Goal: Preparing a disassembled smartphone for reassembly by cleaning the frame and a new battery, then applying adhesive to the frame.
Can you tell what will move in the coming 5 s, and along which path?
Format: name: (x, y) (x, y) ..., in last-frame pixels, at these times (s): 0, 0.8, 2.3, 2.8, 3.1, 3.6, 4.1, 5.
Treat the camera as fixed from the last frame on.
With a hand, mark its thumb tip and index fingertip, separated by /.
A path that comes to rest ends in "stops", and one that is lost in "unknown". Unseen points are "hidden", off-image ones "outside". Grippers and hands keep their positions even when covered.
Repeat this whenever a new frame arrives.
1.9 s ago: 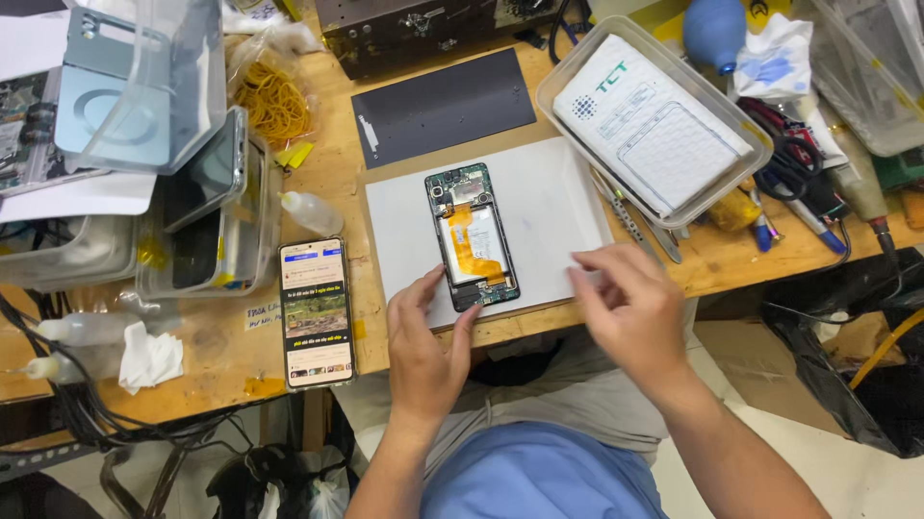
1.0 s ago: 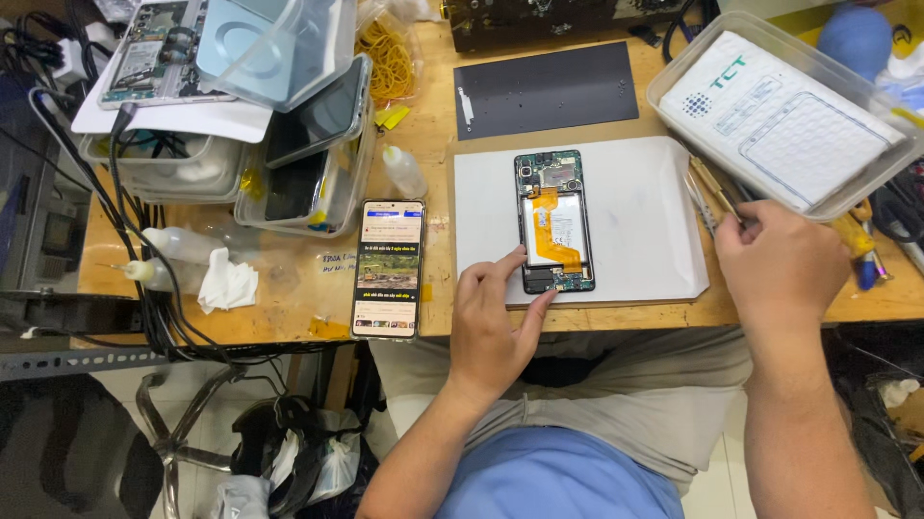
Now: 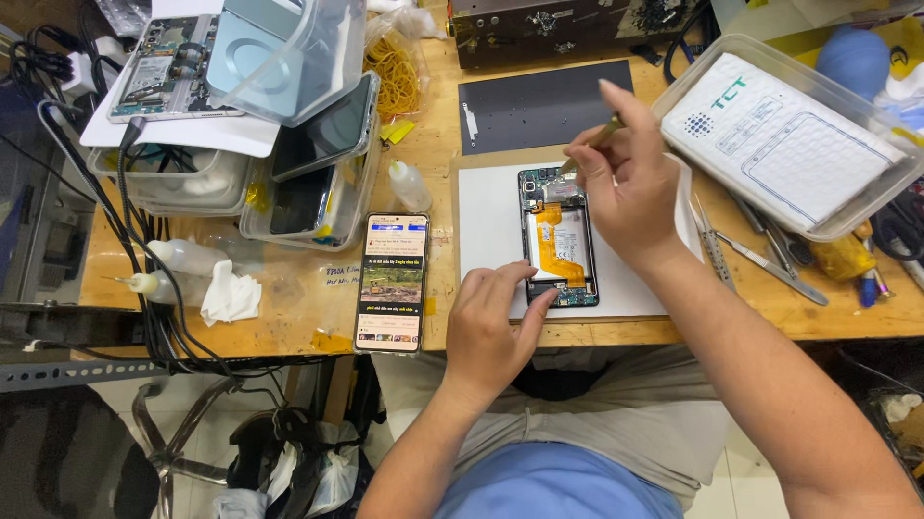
gold precision screwdriver: (598, 137) (581, 144) (546, 155) (550, 161) (555, 149) (629, 154) (617, 158) (657, 215)
left hand: (551, 292)/(532, 271) (545, 288)/(530, 280) (543, 252)/(540, 227) (542, 253)/(539, 227) (541, 253)/(540, 226) (523, 211)/(523, 199) (530, 157)/(527, 161) (436, 316)/(357, 294)
right hand: (578, 144)/(606, 93) (569, 149)/(583, 106) (549, 161)/(537, 143) (547, 153)/(551, 152) (549, 158)/(547, 156) (620, 146)/(622, 140) (600, 151)/(602, 146) (766, 405)/(769, 416)

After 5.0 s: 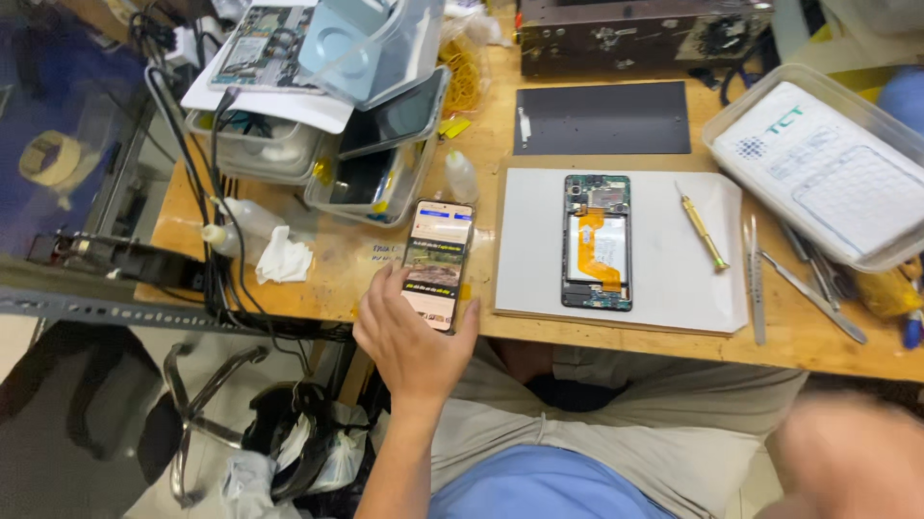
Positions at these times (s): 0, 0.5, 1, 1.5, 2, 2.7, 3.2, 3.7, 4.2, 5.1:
smartphone in clear case: (436, 265) (439, 256) (437, 263) (431, 267) (430, 268) (438, 267) (438, 266) (472, 268) (429, 277) (426, 284)
bundle of black cables: (224, 296) (224, 296) (224, 296) (224, 296) (224, 296) (224, 296) (224, 296) (224, 296) (323, 329) (301, 405)
left hand: (472, 303)/(404, 271) (466, 294)/(394, 252) (472, 321)/(394, 263) (453, 343)/(388, 316) (451, 343)/(386, 319) (462, 326)/(382, 296) (462, 323)/(384, 300) (403, 388)/(344, 348) (360, 340)/(338, 346) (274, 405)/(285, 398)

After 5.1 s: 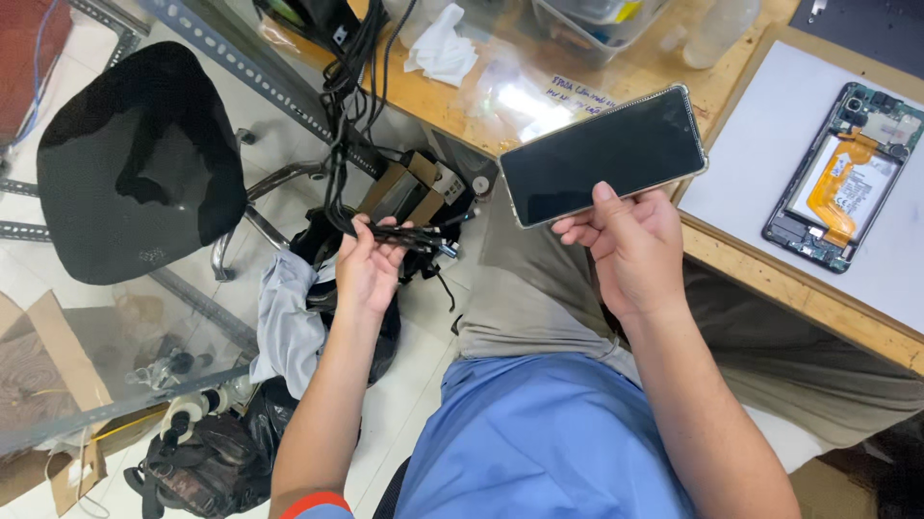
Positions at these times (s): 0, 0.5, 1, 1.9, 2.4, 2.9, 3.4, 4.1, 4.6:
smartphone in clear case: (602, 156) (687, 150) (670, 154) (664, 149) (702, 135) (681, 130) (678, 128) (648, 141) (665, 135)
bundle of black cables: (383, 232) (439, 223) (452, 234) (450, 238) (418, 213) stops
black charging cable with angled plug: (443, 248) (526, 234) (538, 246) (561, 243) (497, 130) (558, 144) (561, 146) (529, 155) (540, 145)
left hand: (360, 220)/(371, 218) (435, 218)/(437, 212) (447, 227)/(446, 222) (542, 262)/(549, 263) (510, 161)/(523, 161) (551, 165)/(563, 159) (552, 172)/(557, 156) (528, 167)/(516, 119) (524, 147)/(532, 95)
right hand: (602, 187)/(604, 186) (672, 184)/(673, 188) (660, 188)/(666, 187) (663, 182)/(660, 175) (694, 164)/(693, 152) (675, 159)/(666, 153) (669, 163)/(662, 151) (633, 176)/(636, 164) (639, 171)/(639, 160)

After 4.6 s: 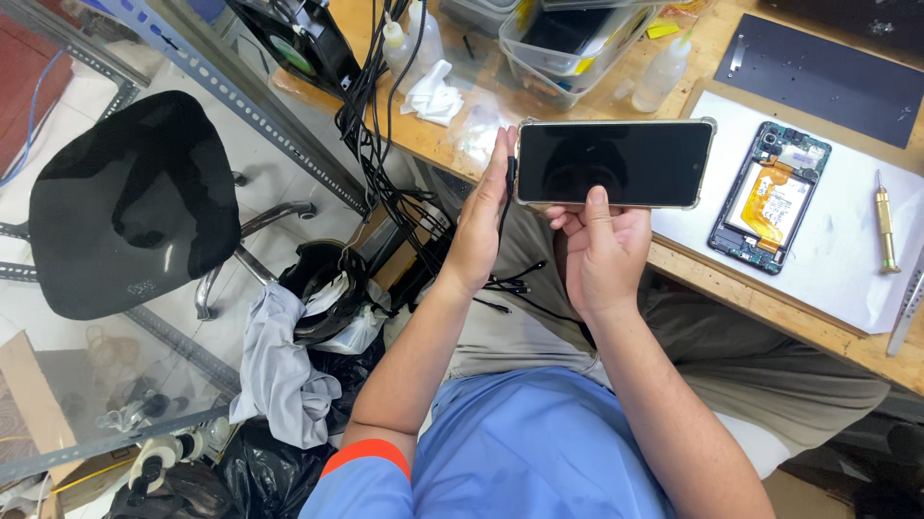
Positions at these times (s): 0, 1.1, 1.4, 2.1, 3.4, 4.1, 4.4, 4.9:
smartphone in clear case: (614, 163) (537, 158) (543, 162) (677, 195) (579, 349) (786, 177) (695, 257) (379, 239)
bundle of black cables: (410, 213) (410, 213) (410, 213) (410, 213) (410, 213) (395, 228) (369, 163) (369, 163)
black charging cable with angled plug: (511, 170) (461, 140) (466, 143) (539, 178) (457, 397) (761, 167) (571, 277) (340, 189)
left hand: (498, 170)/(503, 131) (420, 90)/(447, 88) (418, 89)/(457, 80) (415, 246)/(408, 246) (451, 232)/(465, 240) (383, 200)/(357, 192) (344, 199)/(340, 198) (325, 214)/(328, 205)
right hand: (595, 192)/(595, 184) (533, 174)/(529, 176) (536, 177)/(535, 178) (630, 232)/(637, 210) (574, 381)/(547, 376) (839, 262)/(818, 242) (694, 308)/(687, 318) (382, 254)/(379, 250)

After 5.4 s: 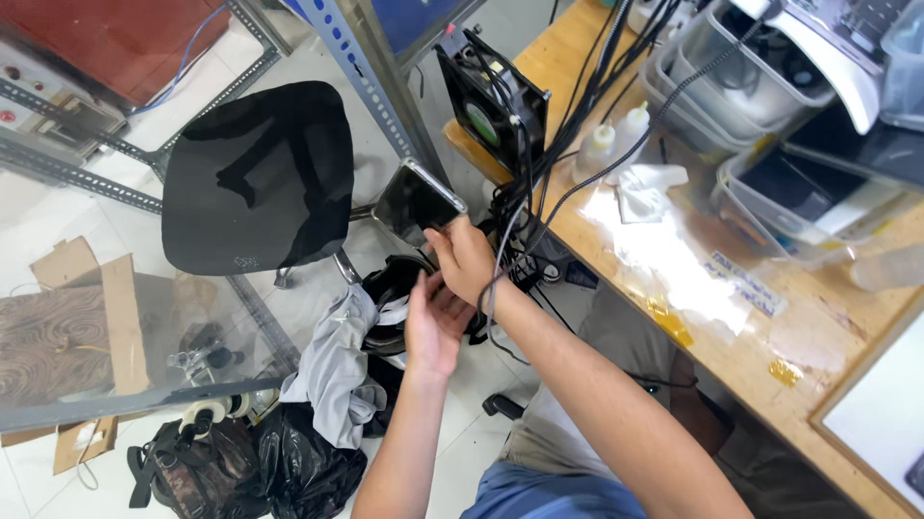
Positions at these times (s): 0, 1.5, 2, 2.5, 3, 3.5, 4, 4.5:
smartphone in clear case: (419, 206) (527, 46) (530, 64) (552, 74) (549, 84) (578, 81) stops
bundle of black cables: (517, 238) (517, 238) (517, 238) (517, 238) (517, 238) (517, 238) (575, 307) (477, 239)
left hand: (424, 272)/(441, 278) (504, 32)/(491, 36) (495, 51)/(470, 61) (489, 35)/(442, 57) (509, 91)/(521, 39) (428, 46)/(411, 18) (545, 367)/(590, 333) (515, 282)/(507, 281)
right hand: (430, 231)/(434, 234) (541, 321)/(520, 312) (533, 339)/(514, 332) (528, 343)/(510, 338) unknown

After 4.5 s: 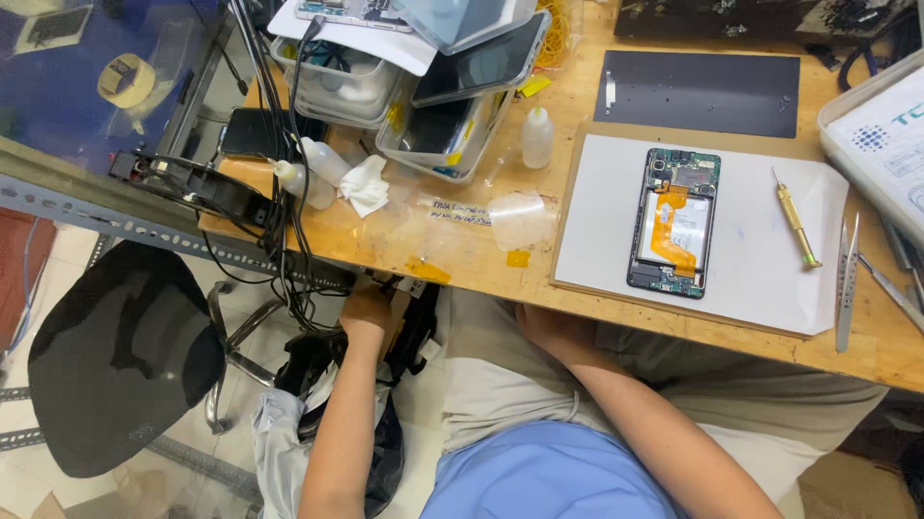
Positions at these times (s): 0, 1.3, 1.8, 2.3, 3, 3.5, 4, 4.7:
bundle of black cables: (310, 288) (288, 215) stops
green phone motherboard: (683, 172) (683, 172) (683, 172) (683, 172) (680, 169) (679, 171) (690, 167) (703, 166)
left hand: (382, 302)/(378, 304) (661, 278)/(691, 206) (653, 244)/(678, 119) (652, 243)/(679, 122) (650, 244)/(679, 123) (654, 240)/(686, 122) (663, 190)/(671, 127) (684, 191)/(688, 173)
right hand: (504, 298)/(509, 280) (751, 226)/(761, 204) (746, 184)/(729, 165) (743, 187)/(720, 170) (730, 186)/(717, 174) (715, 172)/(711, 172) (720, 168)/(713, 174) (741, 170)/(729, 174)

